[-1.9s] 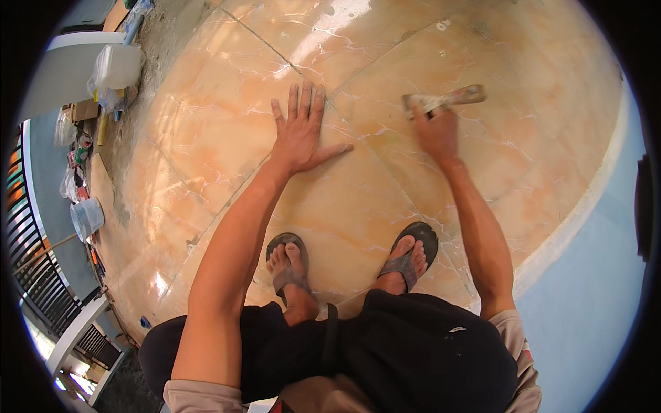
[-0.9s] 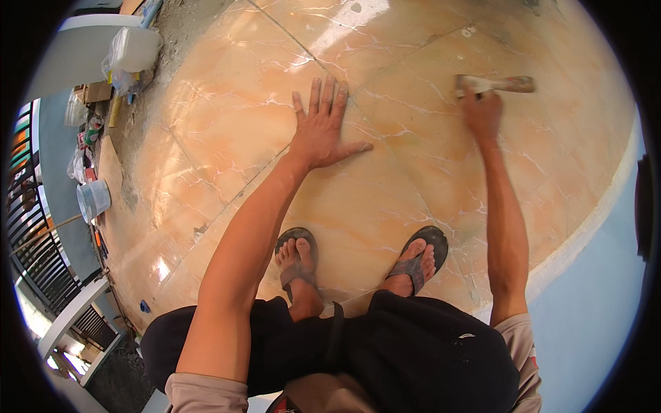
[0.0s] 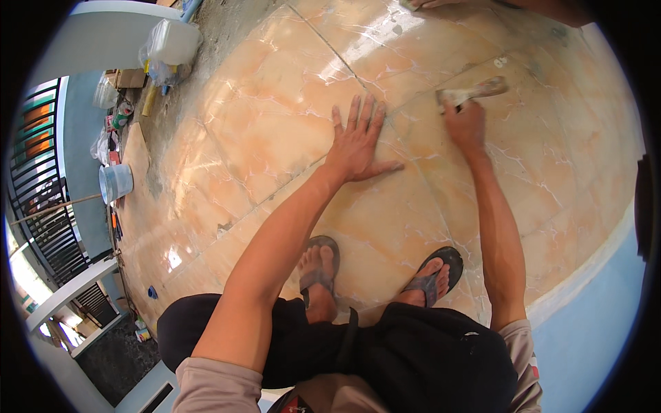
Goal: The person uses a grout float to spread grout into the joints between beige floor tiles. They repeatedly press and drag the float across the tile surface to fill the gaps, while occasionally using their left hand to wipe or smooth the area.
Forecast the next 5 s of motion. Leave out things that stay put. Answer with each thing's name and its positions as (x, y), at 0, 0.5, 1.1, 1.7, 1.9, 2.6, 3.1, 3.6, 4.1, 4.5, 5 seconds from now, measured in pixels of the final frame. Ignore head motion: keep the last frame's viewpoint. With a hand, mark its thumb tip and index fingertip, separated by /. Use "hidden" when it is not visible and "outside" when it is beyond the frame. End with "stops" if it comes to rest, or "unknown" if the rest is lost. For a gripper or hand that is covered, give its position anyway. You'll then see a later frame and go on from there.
metal putty knife with worn handle: (472, 93) (503, 87) (544, 73) (542, 62) (548, 67) (548, 65) (552, 64) (538, 59) (531, 64) (560, 75) (557, 69)
right hand: (444, 93)/(453, 107) (475, 84)/(481, 98) (519, 65)/(522, 77) (513, 61)/(519, 76) (516, 62)/(520, 76) (522, 63)/(525, 74) (519, 58)/(525, 71) (505, 61)/(512, 70) (507, 63)/(515, 72) (528, 60)/(531, 72) (534, 67)/(537, 78)

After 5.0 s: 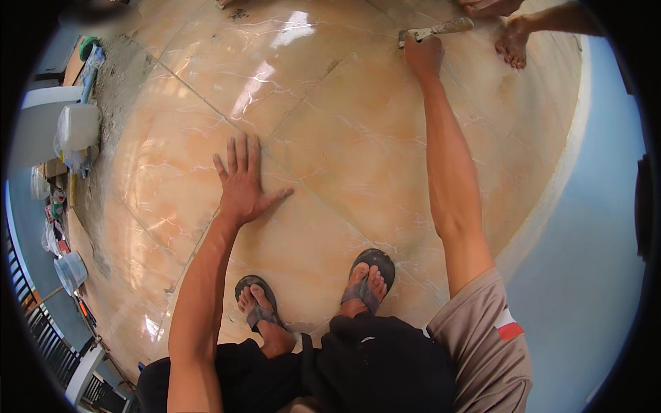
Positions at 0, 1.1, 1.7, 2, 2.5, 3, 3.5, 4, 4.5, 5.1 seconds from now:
metal putty knife with worn handle: (436, 30) (415, 267) (376, 262) (344, 266) (338, 270) (366, 237) (440, 170) (439, 50) (434, 45) (417, 39)
left hand: (287, 194)/(251, 140) (382, 272)/(378, 269) (340, 265)/(336, 264) (304, 259)/(297, 266) (316, 255)/(312, 258) (311, 245)/(307, 255) (297, 230)/(285, 185) (304, 238)/(284, 189) (305, 239)/(284, 191) (289, 250)/(286, 241)
right hand: (409, 38)/(416, 47) (395, 264)/(376, 267) (363, 271)/(380, 253) (332, 270)/(346, 257) (330, 278)/(328, 250) (356, 244)/(364, 215) (436, 175)/(442, 156) (438, 53)/(445, 58) (442, 52)/(444, 56) (423, 44)/(426, 48)

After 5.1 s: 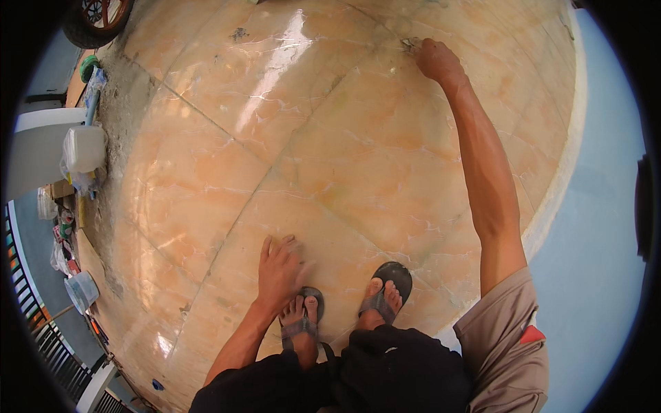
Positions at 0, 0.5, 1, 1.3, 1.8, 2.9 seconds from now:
metal putty knife with worn handle: (416, 47) (377, 78) (349, 100) (343, 111) (344, 102) (329, 98)
left hand: (304, 265)/(300, 257) (296, 276)/(289, 246) (299, 277)/(290, 242) (302, 277)/(291, 240) stops
right hand: (423, 53)/(426, 56) (379, 85)/(389, 86) (348, 108)/(358, 106) (349, 119)/(355, 119) (343, 112)/(357, 109) (335, 107)/(343, 107)

